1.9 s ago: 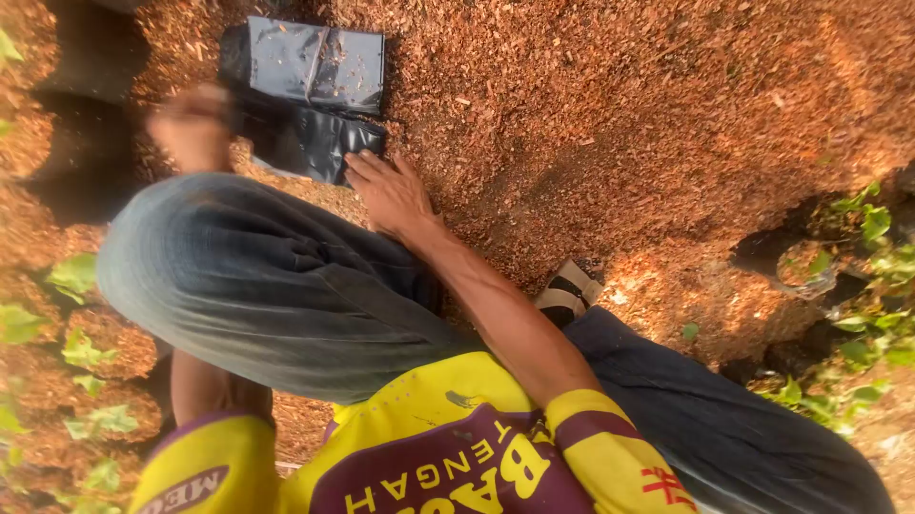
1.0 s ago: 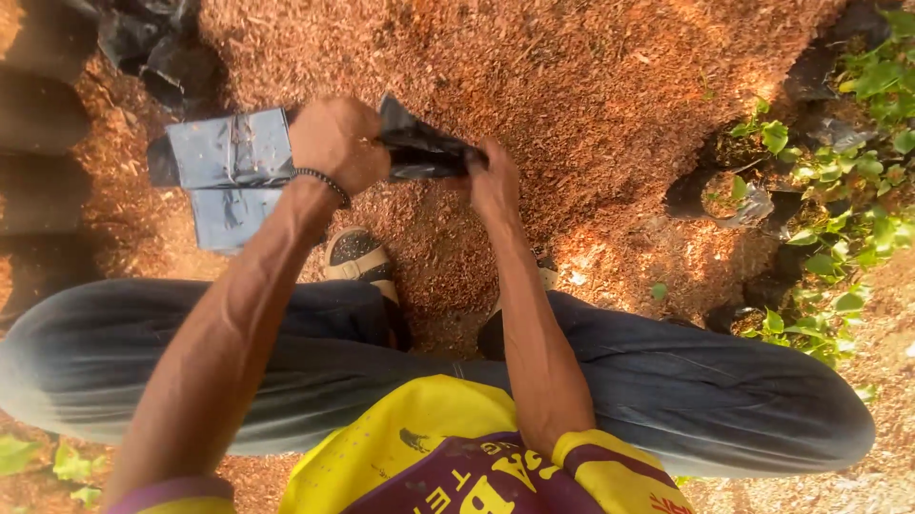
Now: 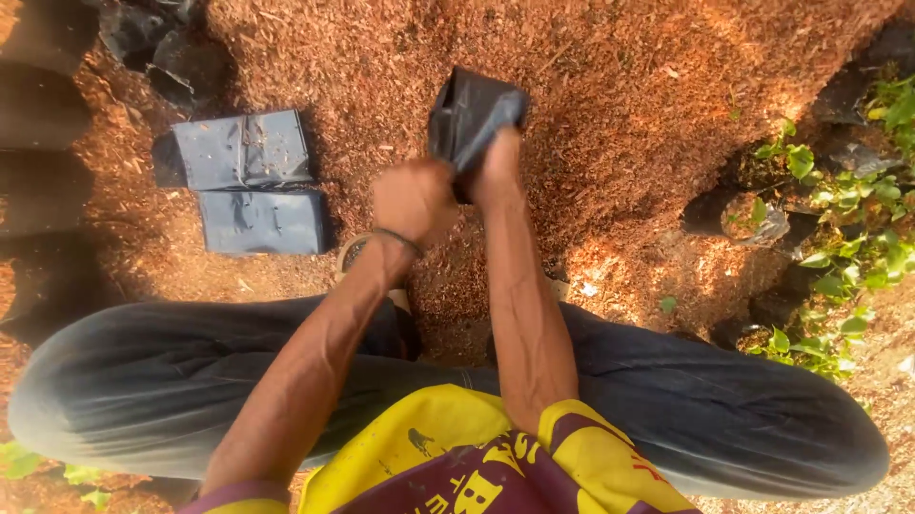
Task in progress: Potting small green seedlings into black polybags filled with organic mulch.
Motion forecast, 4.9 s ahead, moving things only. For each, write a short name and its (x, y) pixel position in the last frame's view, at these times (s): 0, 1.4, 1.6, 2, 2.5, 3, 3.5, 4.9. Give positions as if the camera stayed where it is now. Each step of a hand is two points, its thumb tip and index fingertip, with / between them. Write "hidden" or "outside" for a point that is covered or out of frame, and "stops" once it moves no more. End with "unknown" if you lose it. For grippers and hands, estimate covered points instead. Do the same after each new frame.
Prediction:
large black polybag: (472, 121) (451, 135) (455, 149) (426, 121) (414, 127) (437, 132) (455, 153) (468, 170)
left hand: (434, 188)/(428, 183) (442, 147)/(445, 71) (444, 146)/(461, 105) (375, 98)/(381, 73) (375, 80)/(364, 55) (403, 89)/(393, 66) (415, 111)/(417, 77) (434, 193)/(414, 173)

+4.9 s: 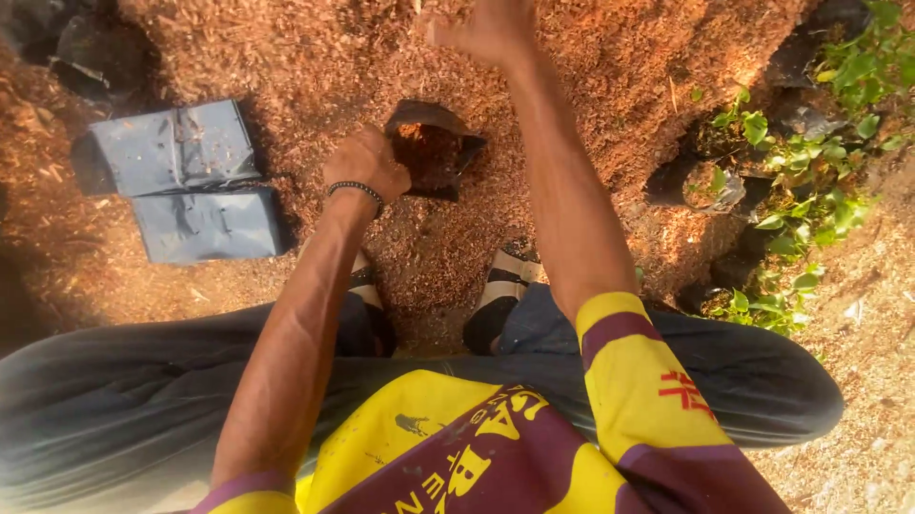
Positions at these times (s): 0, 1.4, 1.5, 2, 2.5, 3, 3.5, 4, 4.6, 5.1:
large black polybag: (429, 148) (427, 150) (430, 156) (411, 154) (408, 157) (420, 157) (438, 160) (443, 152) (445, 164) (446, 165)
left hand: (397, 176)/(373, 156) (374, 168)/(373, 149) (376, 172)/(376, 160) (380, 160)/(365, 147) (364, 146)/(361, 128) (391, 176)/(376, 166) (397, 169)/(398, 173) (401, 157)/(395, 141) (395, 148)/(383, 134) (393, 145)/(379, 121)
right hand: (443, 45)/outside (411, 202)/(409, 210) (412, 197)/(410, 202) (409, 152)/(403, 153) (411, 164)/(407, 173) (411, 203)/(406, 195) (429, 146)/(422, 136) (432, 145)/(421, 148) (433, 157)/(430, 167) (431, 160)/(431, 170)

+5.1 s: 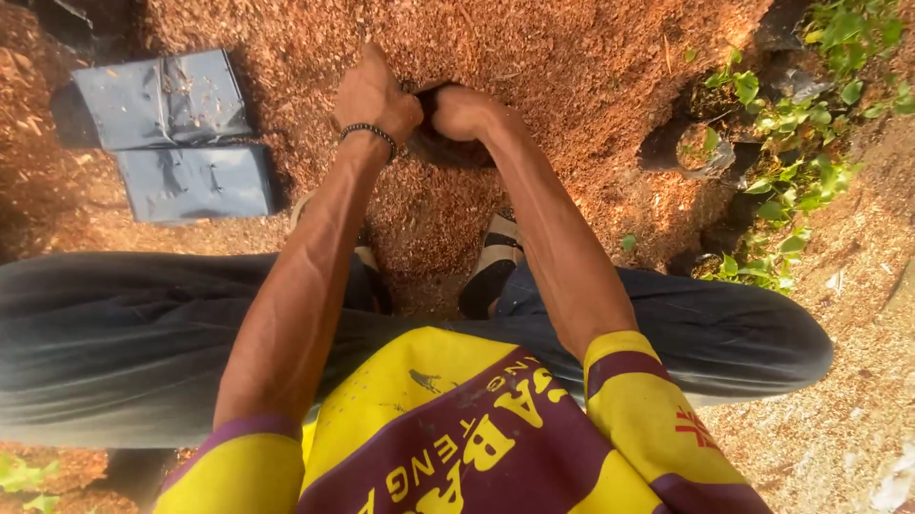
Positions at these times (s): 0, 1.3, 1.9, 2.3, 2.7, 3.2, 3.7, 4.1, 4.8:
large black polybag: (443, 128) (450, 134) (451, 128) (440, 104) (423, 109) (438, 124) (443, 122) (446, 106) (434, 118)
left hand: (391, 103)/(377, 78) (396, 109)/(401, 144) (393, 83)/(395, 111) (417, 131)/(383, 105) (388, 106)/(365, 97) (407, 131)/(395, 127) (420, 139)/(401, 131) (394, 105)/(371, 84) (389, 117)/(359, 72)
right hand: (428, 125)/(428, 136) (431, 156)/(435, 128) (428, 139)/(427, 130) (417, 94)/(412, 103) (420, 119)/(420, 130) (425, 106)/(416, 116) (437, 113)/(433, 97) (440, 136)/(444, 144) (515, 151)/(501, 105)

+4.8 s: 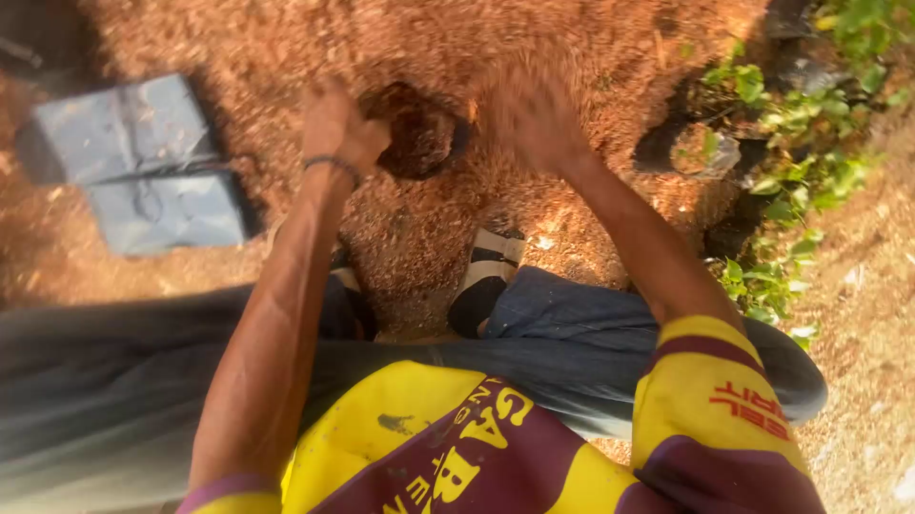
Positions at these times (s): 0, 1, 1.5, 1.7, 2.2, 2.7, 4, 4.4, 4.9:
large black polybag: (415, 131) (416, 148) (426, 153) (437, 164) (414, 165) (420, 145) (403, 160) (386, 162) (386, 162)
left hand: (368, 133)/(334, 88) (364, 101)/(368, 96) (393, 117)/(398, 96) (424, 130)/(429, 94) (398, 129)/(398, 94) (368, 111)/(384, 90) (379, 136)/(369, 120) (356, 49)/(372, 57) (409, 43)/(415, 59)
right hand: (502, 159)/(484, 113) (414, 124)/(417, 96) (586, 135)/(614, 143) (545, 127)/(605, 148) (467, 102)/(457, 90) (456, 100)/(443, 97) (409, 160)/(406, 146) (545, 188)/(557, 189) (595, 296)/(623, 294)

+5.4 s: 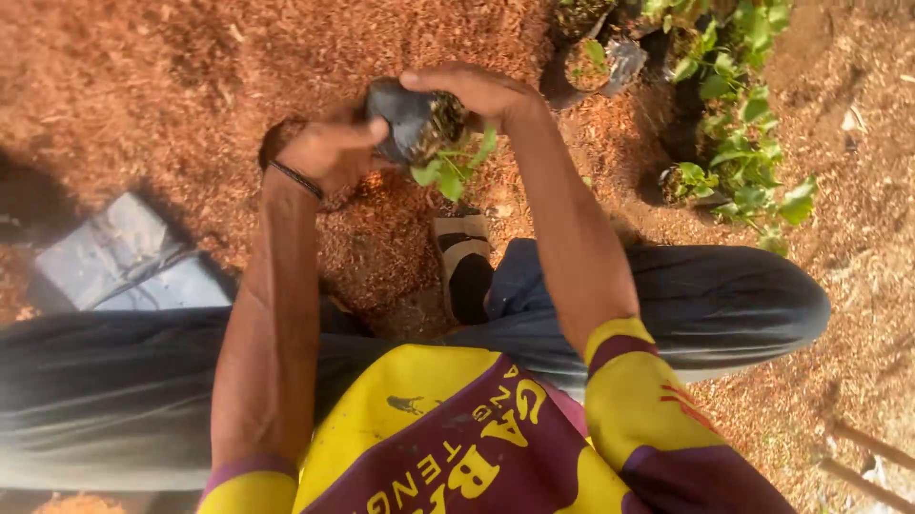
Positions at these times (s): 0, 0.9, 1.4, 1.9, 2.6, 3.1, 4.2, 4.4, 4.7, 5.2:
green seedling with root ball: (446, 150) (293, 40) (262, 22) (296, 38) (368, 56) (348, 39) (277, 19) (279, 13) (286, 15) (306, 11)
small black seedling polybag: (405, 120) (258, 47) (242, 54) (278, 63) outside hidden hidden hidden hidden hidden
left hand: (393, 140)/(416, 104) (270, 76)/(223, 53) (250, 73)/(229, 51) (266, 95)/(253, 51) outside outside (245, 1)/(293, 20) outside/(286, 18) (266, 4)/outside outside
right hand: (405, 92)/(417, 84) (270, 59)/(282, 46) (263, 62)/(269, 31) (326, 29)/(288, 29) (401, 48)/(372, 24) (380, 14)/(349, 2) (298, 47)/outside (327, 25)/outside (304, 52)/(317, 7) (307, 43)/outside

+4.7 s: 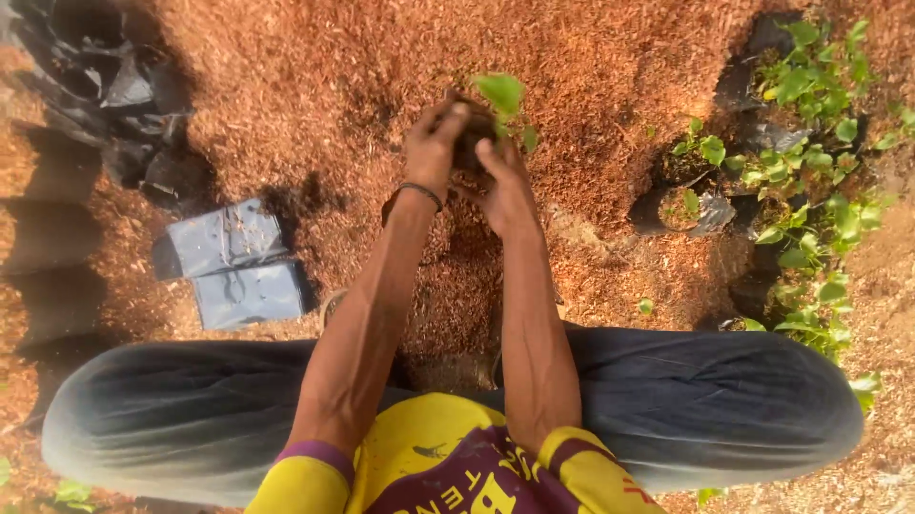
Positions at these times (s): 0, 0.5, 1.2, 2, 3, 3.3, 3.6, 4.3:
green seedling with root ball: (483, 126) (502, 129) (510, 125) (498, 159) (422, 197) (414, 211) (424, 215) (428, 217)
left hand: (461, 108)/(454, 100) (475, 85)/(489, 92) (484, 89)/(497, 102) (398, 189)/(384, 161) (392, 189)/(390, 170) (395, 188)/(392, 166) (407, 196)/(400, 166) (405, 224)/(429, 202)
right hand: (473, 149)/(491, 117) (488, 148)/(517, 92) (491, 129)/(529, 87) (467, 166)/(501, 133) (412, 221)/(420, 174) (399, 247)/(405, 186) (429, 214)/(429, 198) (426, 228)/(441, 226)

